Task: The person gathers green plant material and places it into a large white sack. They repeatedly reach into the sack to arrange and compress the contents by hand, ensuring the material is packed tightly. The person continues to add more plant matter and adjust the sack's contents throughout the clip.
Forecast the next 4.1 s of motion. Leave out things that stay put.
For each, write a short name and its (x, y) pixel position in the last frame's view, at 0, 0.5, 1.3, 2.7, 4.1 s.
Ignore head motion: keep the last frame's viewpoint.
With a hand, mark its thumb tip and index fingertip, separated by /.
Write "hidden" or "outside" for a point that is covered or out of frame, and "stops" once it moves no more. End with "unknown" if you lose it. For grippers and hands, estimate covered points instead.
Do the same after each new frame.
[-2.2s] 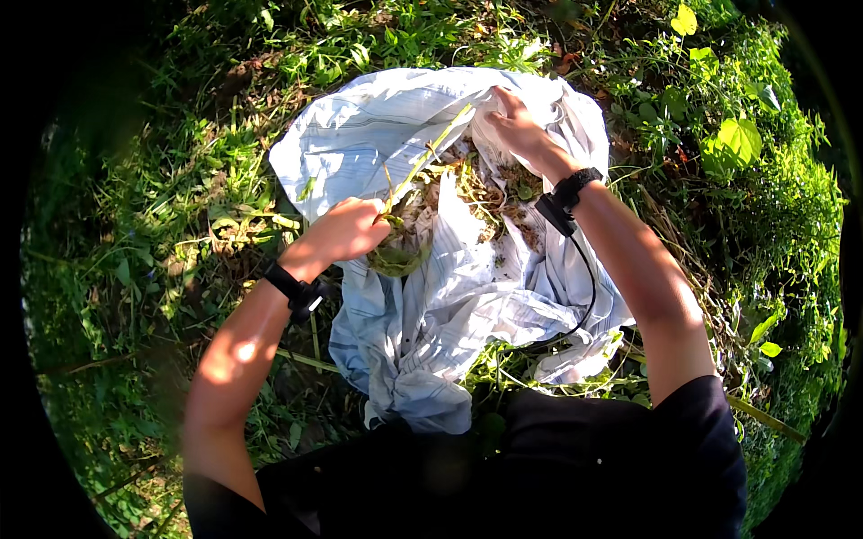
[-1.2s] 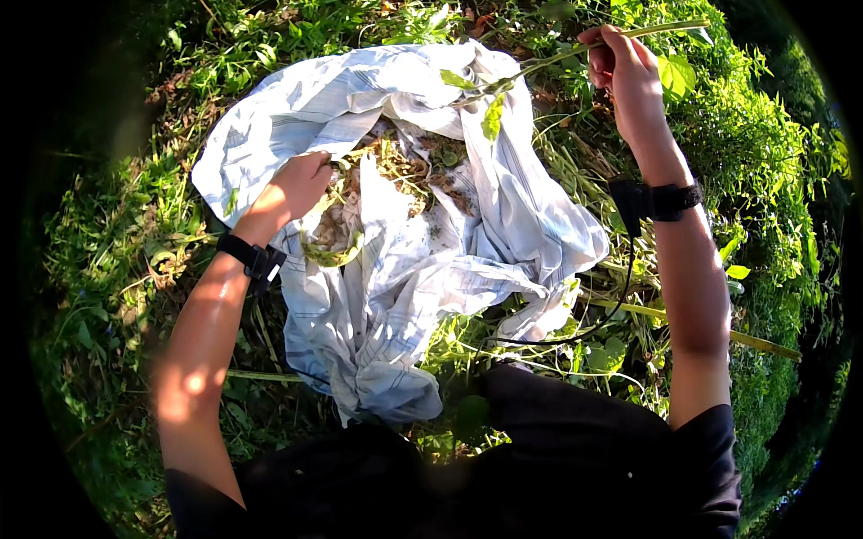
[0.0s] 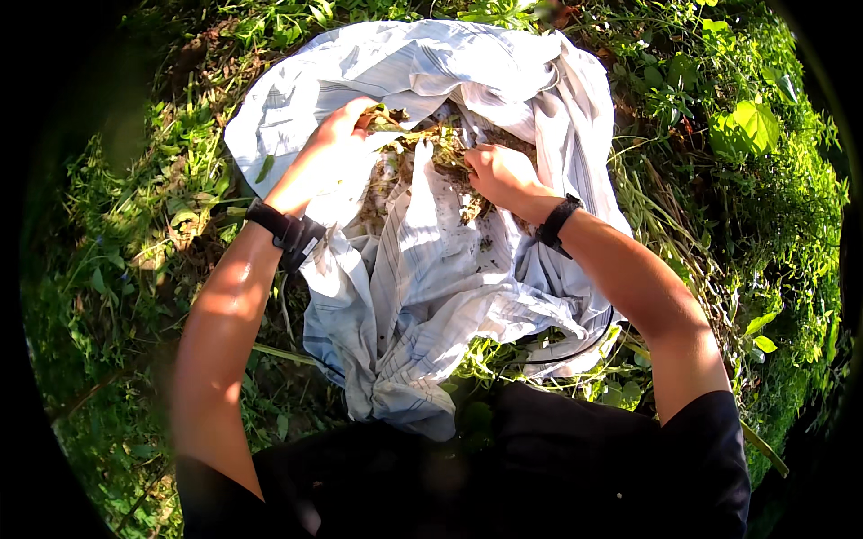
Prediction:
bunch of wilted leaves: (383, 121) (408, 142) (390, 104) (329, 144) hidden
left hand: (359, 131)/(374, 103) (386, 149)/(408, 127) (380, 108)/(392, 104) (335, 104)/(360, 118) (385, 160)/(387, 144)
right hand: (474, 178)/(480, 171) (532, 140)/(526, 143) (514, 132)/(510, 137) (353, 196)/(340, 124) (524, 155)/(525, 147)

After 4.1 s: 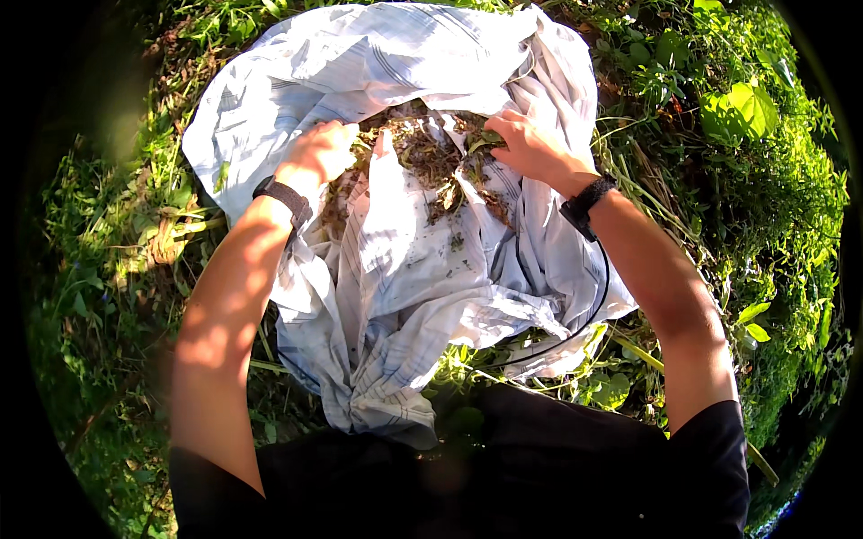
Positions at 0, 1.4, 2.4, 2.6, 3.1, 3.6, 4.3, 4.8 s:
limp green leaf sprig: (483, 139) (490, 103) (415, 110) (399, 122) (410, 141) (399, 145) hidden hidden
left hand: (348, 154)/(350, 136) (336, 122)/(343, 117) (330, 132)/(343, 126) (365, 132)/(377, 133) (238, 131)/(245, 139) (373, 215)/(364, 148) (373, 122)/(376, 110) (330, 168)/(345, 141)
right hand: (499, 141)/(500, 132) (507, 89)/(499, 86) (430, 88)/(421, 90) (403, 113)/(396, 113) (398, 130)/(392, 112) (396, 103)/(381, 108) (637, 133)/(635, 124) (411, 144)/(402, 130)

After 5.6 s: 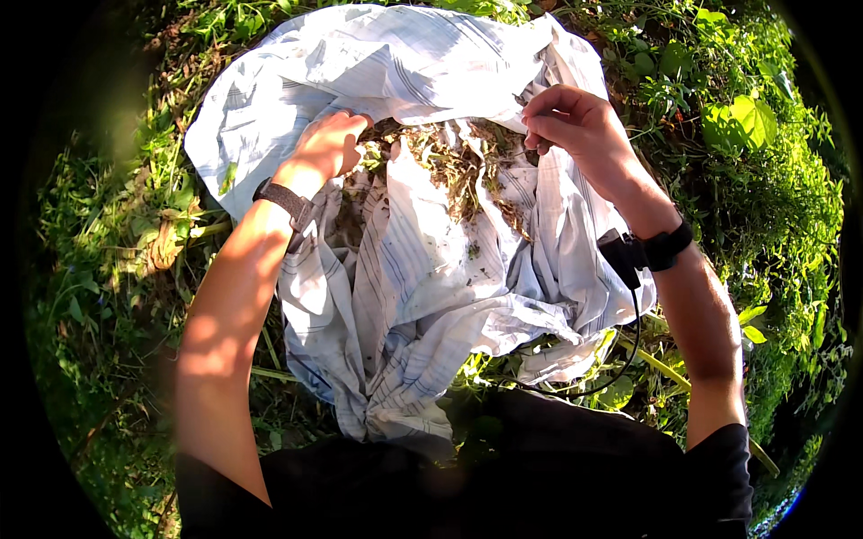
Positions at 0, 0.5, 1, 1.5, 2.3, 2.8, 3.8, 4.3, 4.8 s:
white striped cloth sack: (415, 213) (415, 213) (415, 213) (420, 210) (424, 234) (409, 223) (421, 230) (433, 237) (420, 230)
thin dry stalk: (504, 146) (578, 161) hidden hidden hidden hidden hidden hidden hidden
left hand: (349, 148)/(360, 125) (303, 148)/(303, 120) (274, 166)/(272, 159) (311, 156)/(319, 123) (267, 147)/(281, 106) (313, 158)/(303, 144) (270, 75)/(264, 72) (372, 23)/(363, 19) (313, 284)/(296, 241)
right hand: (535, 122)/(529, 118) (669, 134)/(663, 127) (630, 176)/(634, 162) (553, 158)/(557, 136) (623, 156)/(611, 143) (437, 161)/(437, 120) (551, 8)/outside (432, 63)/(437, 9) (378, 31)/(386, 11)

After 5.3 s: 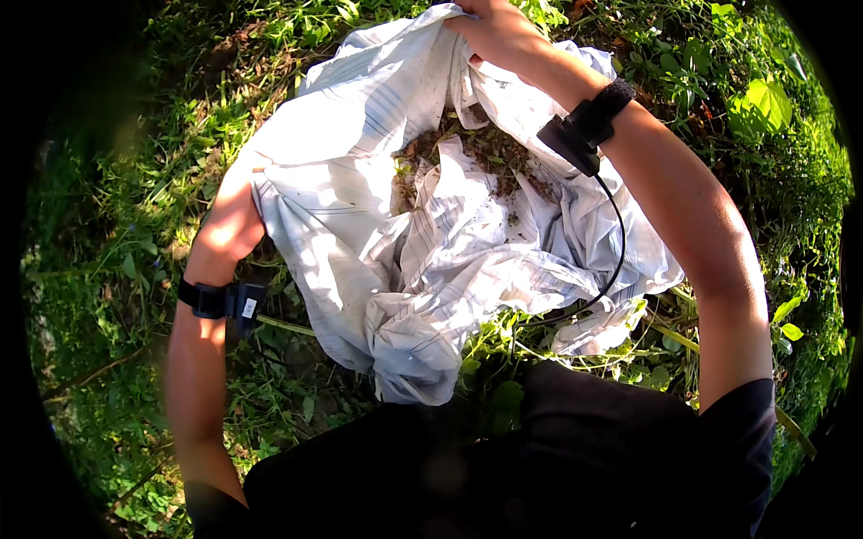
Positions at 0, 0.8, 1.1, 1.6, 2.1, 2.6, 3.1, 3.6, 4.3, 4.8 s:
white striped cloth sack: (458, 209) (447, 211) (447, 215) (439, 222) (445, 225) (455, 224) (456, 226) (460, 233) (469, 197) (478, 198)
left hand: (272, 154)/(293, 141) (305, 185)/(275, 154) (340, 288)/(312, 270) (317, 266)/(329, 248) (299, 257)/(313, 237) (406, 326)/(397, 293) (382, 307)/(388, 299) (357, 316)/(365, 293) (328, 276)/(366, 271) (340, 267)/(372, 264)
right hand: (448, 21)/(448, 21) (442, 300)/(416, 288) (456, 311)/(438, 301) (483, 326)/(472, 316) (439, 306)/(445, 279) (468, 328)/(465, 322) (513, 332)/(498, 321) (529, 310)/(515, 300) (515, 314)/(508, 302) (502, 277)/(504, 275)

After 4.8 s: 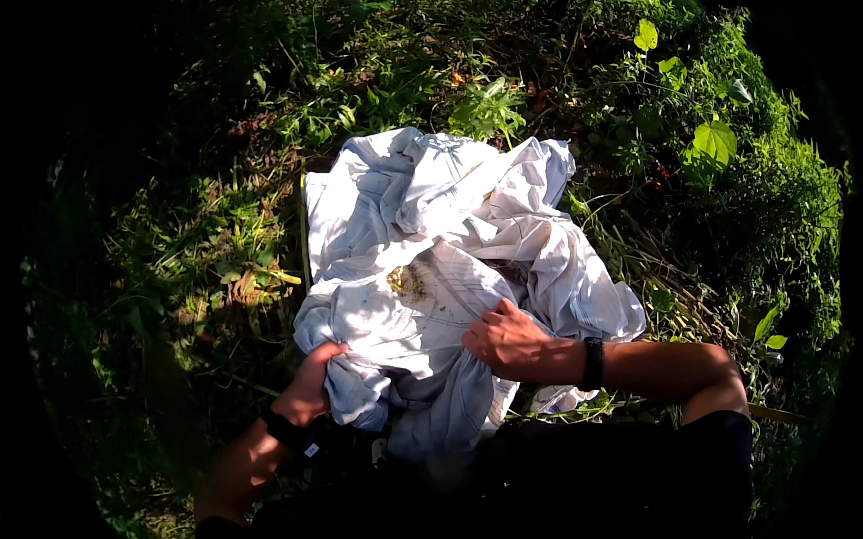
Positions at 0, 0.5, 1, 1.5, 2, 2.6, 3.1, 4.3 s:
white striped cloth sack: (456, 286) (443, 297) (439, 291) (433, 290) (447, 284) (448, 294) (448, 297) (430, 292)
left hand: (343, 344)/(370, 343) (328, 332)/(354, 332) (333, 319)/(343, 305) (340, 318)/(341, 298) (432, 381)/(420, 343) (356, 363)/(360, 342) (355, 363)/(361, 342) (401, 390)/(406, 354)
right hand: (478, 348)/(481, 346) (507, 341)/(484, 331) (495, 320)/(469, 312) (478, 339)/(455, 328) (436, 370)/(420, 348) (567, 335)/(562, 334) (564, 377)/(546, 354) (549, 319)/(549, 311)

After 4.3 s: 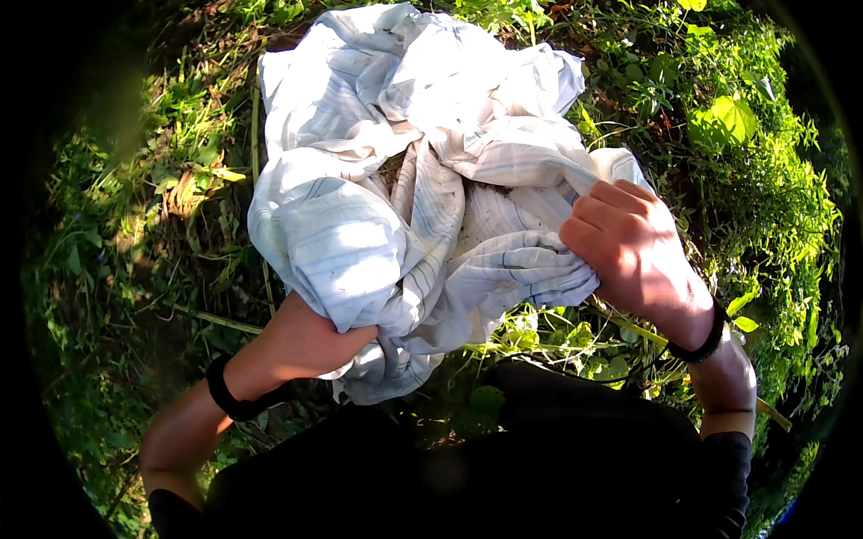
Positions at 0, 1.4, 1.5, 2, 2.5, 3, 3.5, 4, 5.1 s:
left hand: (381, 327)/(386, 276) (409, 319)/(417, 270) (406, 323)/(415, 268) (415, 321)/(419, 263) (422, 325)/(432, 271) (416, 331)/(427, 279) (418, 328)/(430, 277) (417, 331)/(427, 274) (389, 318)/(389, 257)
right hand: (583, 252)/(587, 243) (559, 164)/(567, 146) (568, 142)/(582, 139) (546, 140)/(517, 111) (529, 67)/(523, 47) (530, 100)/(540, 88) (528, 113)/(523, 109) (499, 61)/(506, 55) (490, 62)/(461, 61)

